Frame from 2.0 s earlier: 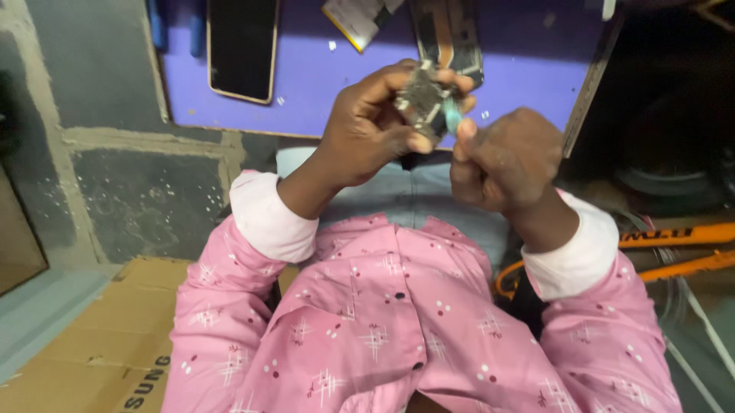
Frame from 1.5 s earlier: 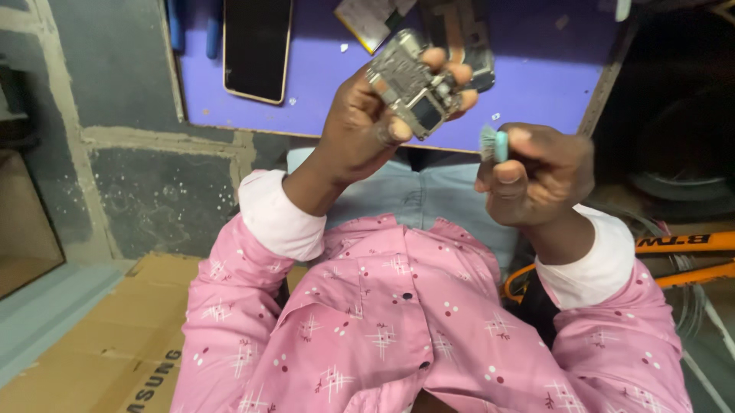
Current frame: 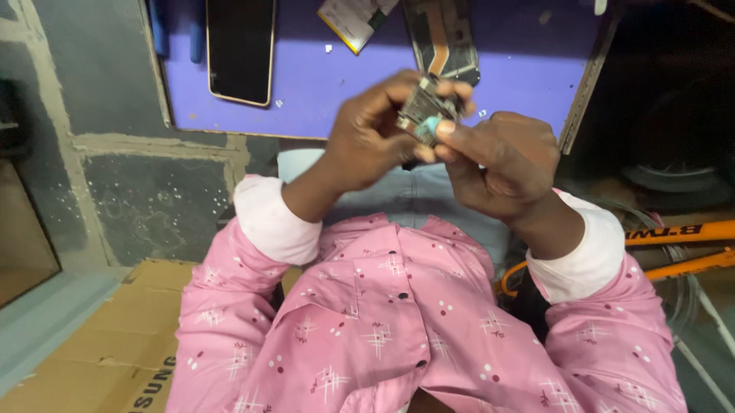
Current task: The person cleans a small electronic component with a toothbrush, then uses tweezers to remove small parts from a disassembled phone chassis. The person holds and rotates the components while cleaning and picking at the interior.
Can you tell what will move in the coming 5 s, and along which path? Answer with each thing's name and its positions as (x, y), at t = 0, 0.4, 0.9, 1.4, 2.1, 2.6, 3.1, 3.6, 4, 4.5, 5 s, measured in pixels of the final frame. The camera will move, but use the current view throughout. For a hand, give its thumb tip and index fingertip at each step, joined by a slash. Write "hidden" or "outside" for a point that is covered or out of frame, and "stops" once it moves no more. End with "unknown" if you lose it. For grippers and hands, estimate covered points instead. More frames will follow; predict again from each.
small phone circuit board: (428, 110) (411, 91) (404, 96) (432, 105) (426, 98) (419, 110) (413, 104) (410, 102) (415, 110) stops
teal toothbrush: (430, 128) (503, 131) (472, 130) (432, 134) (426, 140) (448, 126) (534, 117) (491, 154) (479, 158) stops
left hand: (430, 154)/(436, 98) (380, 130)/(434, 72) (370, 134)/(430, 76) (419, 153)/(440, 92) (413, 131)/(441, 91) (424, 135)/(437, 92) (390, 141)/(435, 87) (382, 136)/(433, 88) (384, 143)/(434, 99) (388, 147)/(431, 100) (380, 137)/(432, 105)
right hand: (438, 142)/(446, 130) (505, 160)/(541, 125) (464, 171)/(493, 127) (441, 148)/(452, 130) (439, 157)/(452, 151) (454, 137)/(458, 120) (515, 143)/(531, 115) (458, 168)/(501, 120) (445, 162)/(477, 130) stops

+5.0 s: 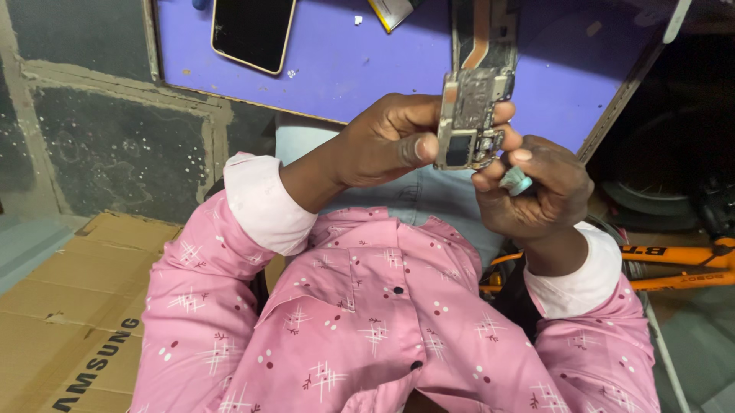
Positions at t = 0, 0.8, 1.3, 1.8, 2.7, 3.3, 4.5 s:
small phone circuit board: (473, 119) (496, 144) (487, 138) (509, 105) (580, 121) (597, 42) (544, 52)
teal toothbrush: (516, 181) (564, 141) (535, 138) (548, 118) (644, 166) (636, 88) (582, 96)
left hand: (429, 146)/(485, 117) (463, 107)/(501, 162) (469, 99)/(491, 150) (471, 131)/(493, 73) (517, 168)/(555, 61) (537, 97)/outside (502, 96)/(515, 5)
right hand: (477, 174)/(524, 154) (507, 177)/(537, 85) (491, 145)/(519, 91) (505, 117)/(542, 70) (561, 183)/(652, 93) (590, 114)/(675, 2) (537, 112)/(604, 25)

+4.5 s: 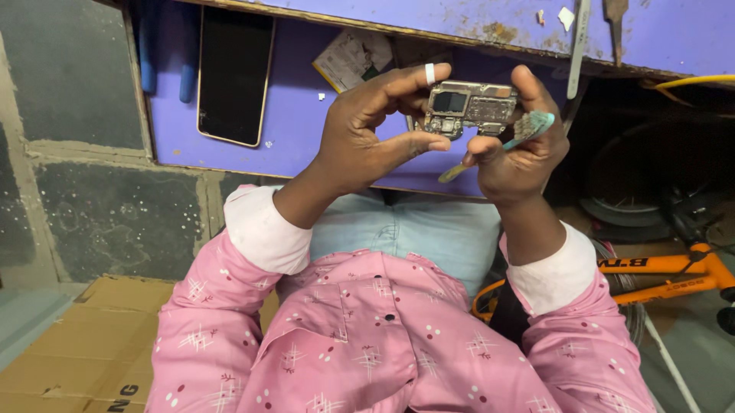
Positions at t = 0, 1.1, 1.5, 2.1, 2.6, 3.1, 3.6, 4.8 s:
small phone circuit board: (471, 110) (470, 125) (471, 127) (470, 128) (469, 130) stops
left hand: (442, 149)/(436, 80) (442, 167)/(439, 95) stops
right hand: (477, 157)/(519, 82) (476, 172)/(524, 93) (475, 173)/(526, 95) (478, 176)/(525, 98) (475, 176)/(523, 99) stops

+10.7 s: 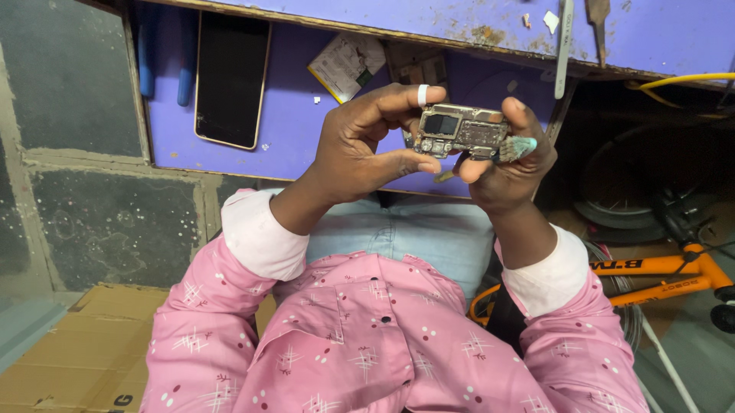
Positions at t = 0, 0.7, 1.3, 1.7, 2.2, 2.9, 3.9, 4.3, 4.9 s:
small phone circuit board: (462, 132) (396, 149) (392, 156) (393, 160) (393, 163) hidden (396, 163) stops
teal toothbrush: (511, 150) (462, 203) stops
left hand: (433, 174)/(434, 100) (346, 123)/(429, 101) (354, 135)/(429, 114) (357, 141)/(429, 119) (359, 145)/(432, 122) unknown
right hand: (471, 179)/(510, 106) (424, 222)/(430, 178) (422, 220)/(427, 180) (421, 218)/(423, 175) stops

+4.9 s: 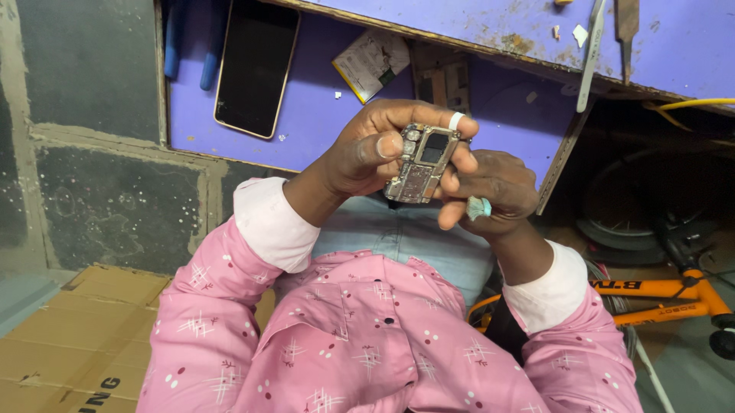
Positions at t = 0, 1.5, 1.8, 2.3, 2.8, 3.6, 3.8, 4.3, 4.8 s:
small phone circuit board: (420, 163) (423, 156) (436, 135) (408, 104) (414, 99) (430, 106) (425, 108) (387, 108) (389, 119)
teal toothbrush: (478, 208) (482, 197) (506, 145) (505, 131) (436, 151) (460, 115) (556, 107) (447, 136) (467, 159)
disassembled phone chassis: (441, 83) (441, 83) (441, 83) (441, 83) (441, 83) (441, 83) (441, 83) (441, 83) (429, 113)
left hand: (392, 140)/(458, 129) (389, 132)/(454, 110) (404, 111)/(458, 82) (368, 63)/(433, 39) (374, 61)/(436, 30) (386, 79)/(439, 45) (404, 83)/(435, 61) (389, 96)/(388, 85) (391, 80)/(383, 70)
right hand: (440, 222)/(446, 178) (461, 223)/(454, 179) (512, 167)/(484, 127) (510, 157)/(523, 122) (439, 156)/(453, 150) (474, 125)/(480, 128) (522, 106)/(536, 98) (411, 153)/(476, 99) (444, 155)/(430, 127)

